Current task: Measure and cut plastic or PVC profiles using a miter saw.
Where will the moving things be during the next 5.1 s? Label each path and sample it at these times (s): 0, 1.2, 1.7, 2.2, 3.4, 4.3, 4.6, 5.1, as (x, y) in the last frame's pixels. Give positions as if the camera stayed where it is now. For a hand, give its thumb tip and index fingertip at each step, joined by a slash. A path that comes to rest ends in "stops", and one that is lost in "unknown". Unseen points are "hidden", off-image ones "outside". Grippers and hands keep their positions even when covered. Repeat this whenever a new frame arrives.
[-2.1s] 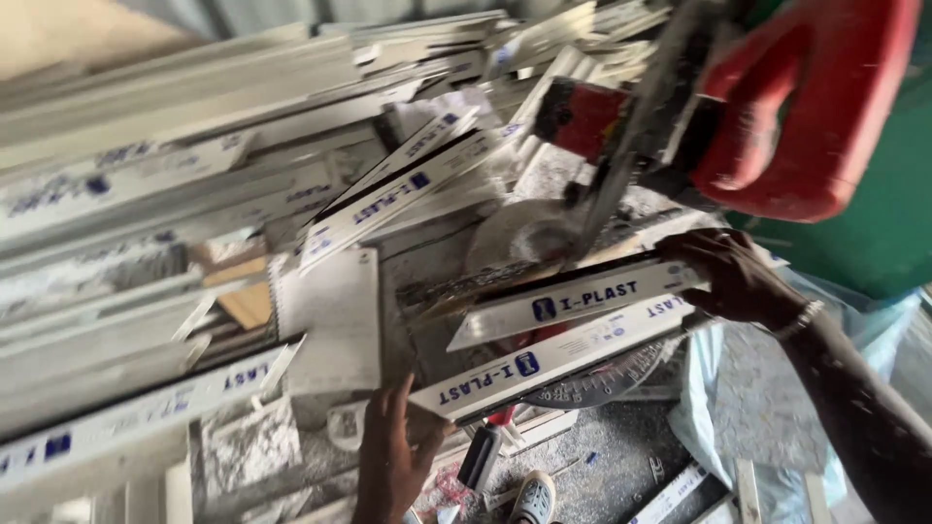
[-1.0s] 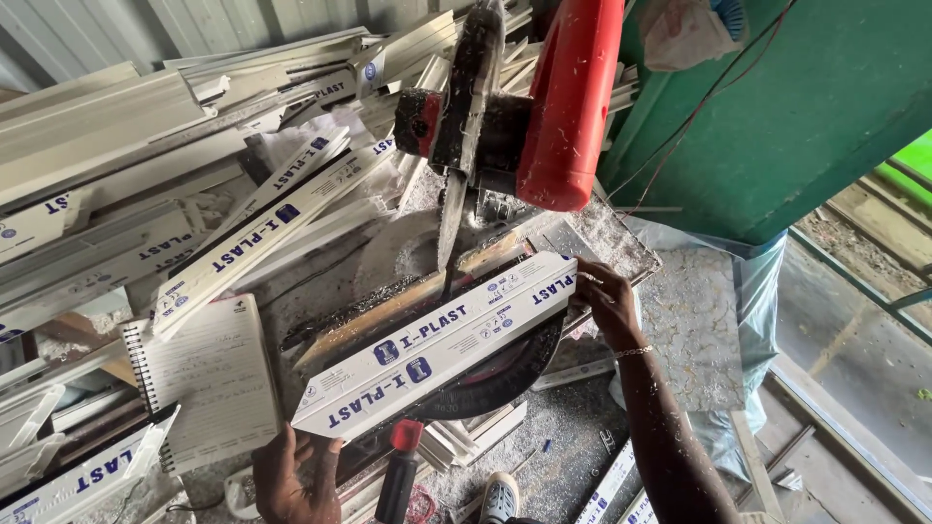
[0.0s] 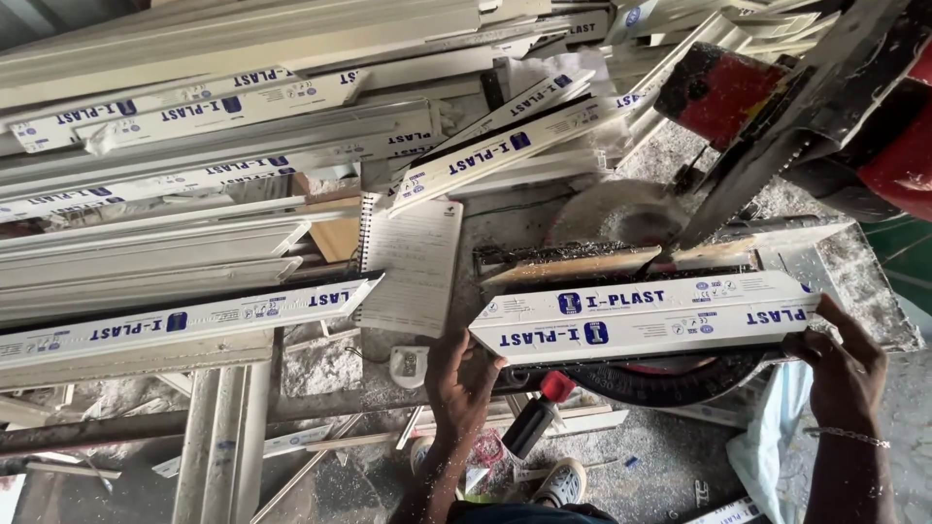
white mitered PVC profile: (648, 332) (635, 351) (635, 351) (635, 351) (635, 351) (635, 351) (635, 351) (627, 353)
white tape measure: (409, 365) (476, 433) (415, 312) (422, 332) (420, 332) (421, 357) (423, 356) (410, 355)
left hand: (504, 363)/(468, 330) (479, 415)/(470, 370) (428, 325)/(424, 308) (440, 329)/(427, 325) (431, 335)/(432, 325) (441, 354)/(427, 355) (441, 356)/(428, 356) (421, 354)/(393, 317)
right hand: (811, 336)/(821, 301) (594, 468)/(596, 410) (832, 291)/(824, 284) (816, 292)/(809, 290) (849, 290)/(819, 286) (825, 302)/(819, 302) (824, 299)/(820, 301) (648, 385)/(667, 326)

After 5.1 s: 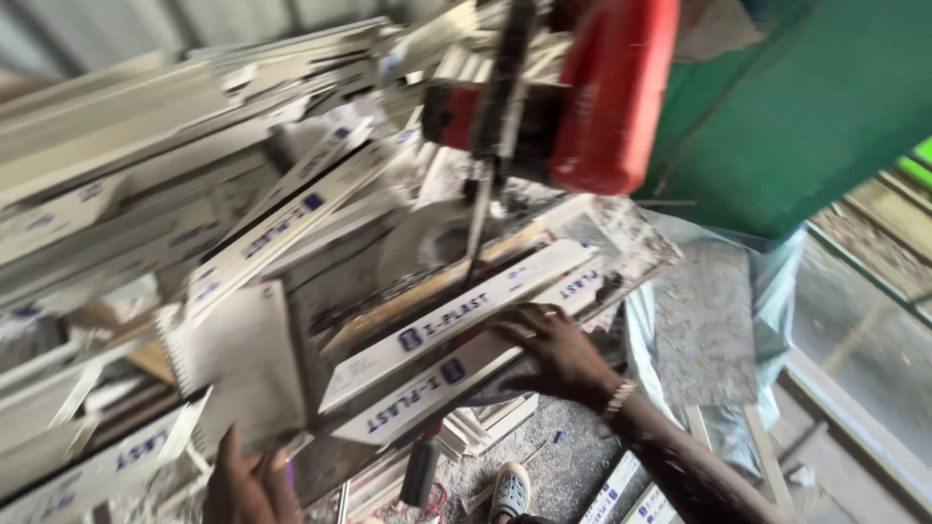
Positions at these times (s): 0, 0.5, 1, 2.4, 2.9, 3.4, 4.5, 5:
white mitered PVC profile: (459, 316) (467, 310) (462, 432) (310, 386) (339, 367) (330, 369) (315, 372) (315, 372)
white mitered PVC profile: (473, 364) (713, 291) (662, 292) stops
red miter saw: (532, 124) (532, 124) (532, 124) hidden hidden (537, 164) (526, 208) (527, 211)
left hand: (285, 456)/(238, 432) (370, 410)/(337, 376) (365, 424)/(363, 389) (410, 336)/(416, 294) (407, 311)/(402, 286) (401, 328)/(410, 287) (393, 316)/(392, 287) (391, 313)/(390, 288)
right hand: (508, 381)/(505, 321) (690, 347)/(719, 324) (601, 348)/(594, 331) unknown

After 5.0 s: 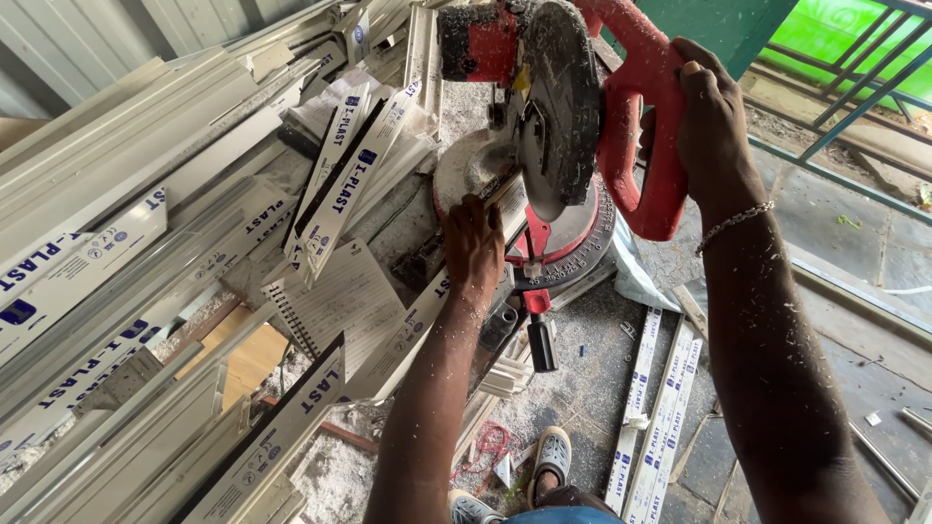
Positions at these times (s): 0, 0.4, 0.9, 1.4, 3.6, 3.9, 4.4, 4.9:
white mitered PVC profile: (433, 303) (433, 305) (432, 301) (431, 294) (674, 146) (645, 137) (654, 124) (654, 124)
white mitered PVC profile: (357, 178) (357, 178) (357, 178) (357, 178) (357, 178) (357, 178) (339, 206) (431, 384)
red miter saw: (575, 105) (576, 103) (574, 112) (567, 135) (570, 11) stops
left hand: (485, 229)/(479, 205) (484, 232)/(480, 206) (483, 231)/(480, 207) (487, 225)/(485, 199) (601, 316)/(582, 293) (430, 218)/(392, 204) (364, 250)/(323, 255) (530, 383)/(485, 335)
right hand: (693, 71)/(670, 41) (694, 72)/(673, 42) (689, 92)/(674, 59) (647, 193)/(658, 159) (669, 128)/(662, 120) (619, 106)/(609, 94) (692, 119)/(694, 113) (523, 338)/(491, 306)

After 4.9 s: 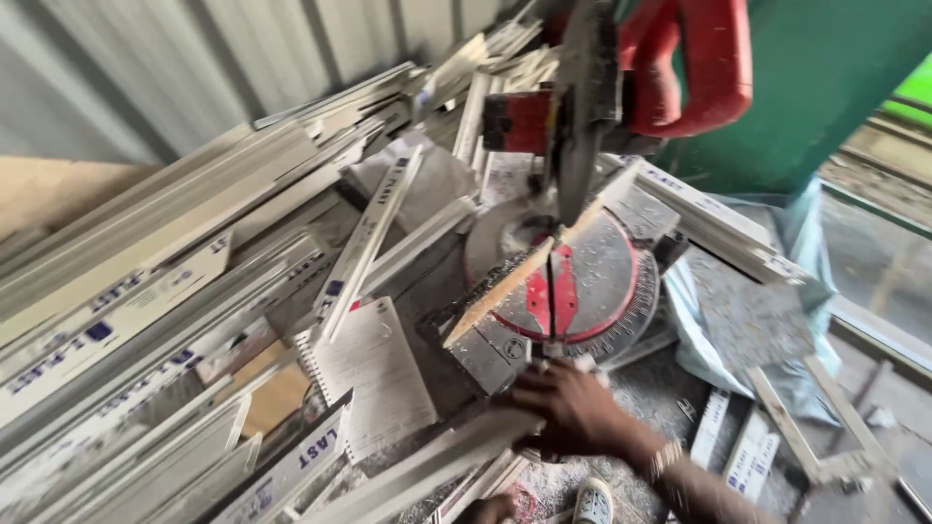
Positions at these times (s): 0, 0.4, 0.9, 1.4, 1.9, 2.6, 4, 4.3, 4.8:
white mitered PVC profile: (422, 469) (506, 316) (516, 321) (495, 330) (448, 362) (441, 366) stops
red miter saw: (609, 105) (609, 105) (609, 105) (609, 105) (613, 104) (612, 169) (608, 188) (606, 194) (606, 208)
left hand: (515, 496)/(470, 439) (488, 364)/(459, 334) (492, 380)/(480, 339) (461, 365)/(484, 329) (518, 329)/(508, 285) (502, 319)/(504, 280) (501, 320)/(503, 281) stops
right hand: (522, 438)/(492, 399) (542, 354)/(531, 327) (894, 360)/(886, 350) unknown

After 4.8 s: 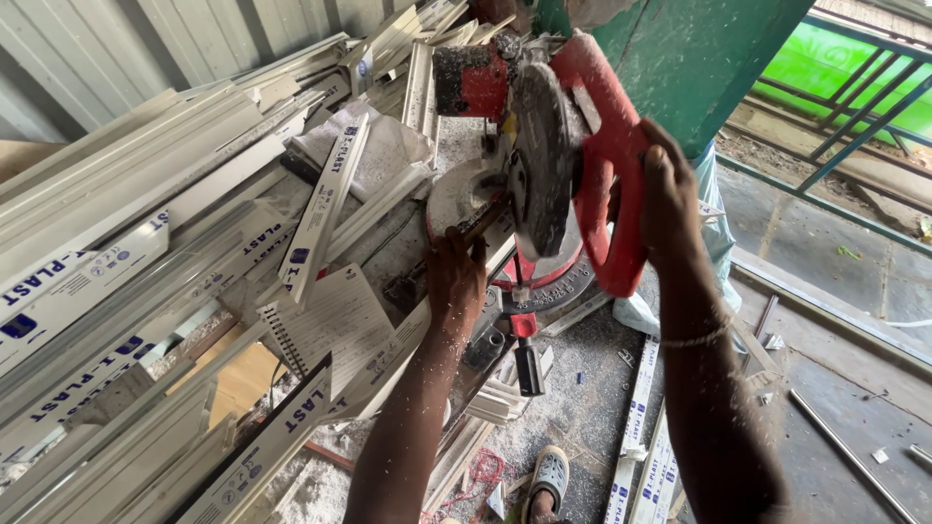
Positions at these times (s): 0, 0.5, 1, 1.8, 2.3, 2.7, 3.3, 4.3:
white mitered PVC profile: (418, 323) (415, 327) (467, 281) (717, 247) (654, 162) stops
white mitered PVC profile: (325, 201) (325, 201) (325, 201) (325, 201) (348, 183) (287, 252) (375, 384) (395, 335)
red miter saw: (558, 153) (552, 186) (555, 56) (549, 64) stops
left hand: (470, 263)/(469, 236) (483, 265)/(474, 235) (442, 345)/(410, 327) (421, 280)/(407, 279) (342, 245)/(297, 237) (394, 369)/(344, 403) (494, 413)/(451, 375) (453, 292)/(445, 261)
right hand: (658, 150)/(644, 124) (637, 234)/(636, 204) outside (744, 304)/(739, 288) (638, 156)/(645, 146) (681, 214)/(689, 199) (506, 359)/(486, 326) (661, 415)/(645, 420)

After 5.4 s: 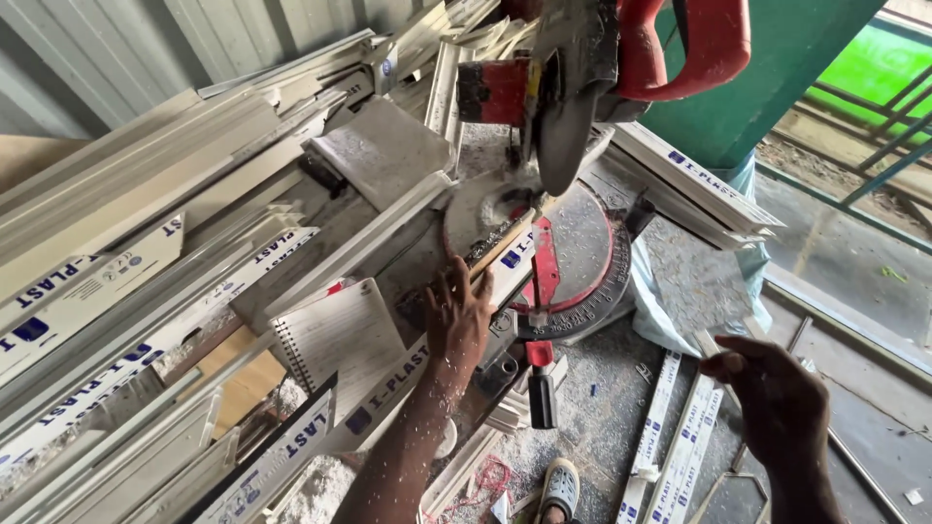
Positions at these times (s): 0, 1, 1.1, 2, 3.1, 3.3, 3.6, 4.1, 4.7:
white mitered PVC profile: (693, 173) (693, 173) (693, 173) (693, 173) (693, 173) (693, 173) (693, 173) (693, 173) (611, 381)
white mitered PVC profile: (415, 357) (414, 341) (415, 345) (418, 342) (417, 344) (416, 343) (414, 344) (415, 343) (426, 341)
red miter saw: (590, 80) hidden hidden (598, 151) (594, 158) (593, 167) (588, 186) (590, 109) (585, 79)
left hand: (491, 304)/(486, 265) (478, 293)/(488, 257) (480, 296)/(486, 259) (478, 293)/(484, 255) (481, 288)/(480, 255) (480, 292)/(477, 258) (480, 291)/(479, 260) (479, 289)/(487, 253) (494, 302)/(493, 262)

